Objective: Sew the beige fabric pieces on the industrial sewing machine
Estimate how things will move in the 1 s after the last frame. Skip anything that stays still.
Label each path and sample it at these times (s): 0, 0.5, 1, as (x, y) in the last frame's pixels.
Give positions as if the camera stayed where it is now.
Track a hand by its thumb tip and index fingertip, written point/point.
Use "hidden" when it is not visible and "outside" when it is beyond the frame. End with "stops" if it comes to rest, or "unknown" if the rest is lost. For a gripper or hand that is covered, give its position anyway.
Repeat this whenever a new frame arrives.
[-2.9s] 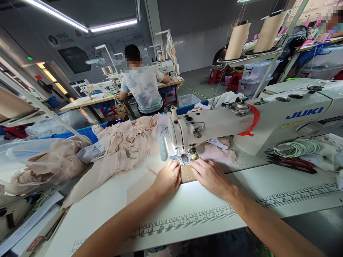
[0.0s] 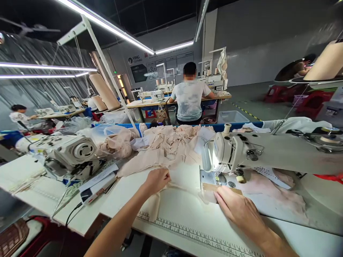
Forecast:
sheer beige fabric piece: (183, 191) (179, 186) (178, 186)
left hand: (167, 177)/(168, 179) (168, 164)/(171, 161) (148, 154)/(150, 152)
right hand: (218, 194)/(223, 205) (225, 194)/(229, 203) (228, 194)/(231, 202)

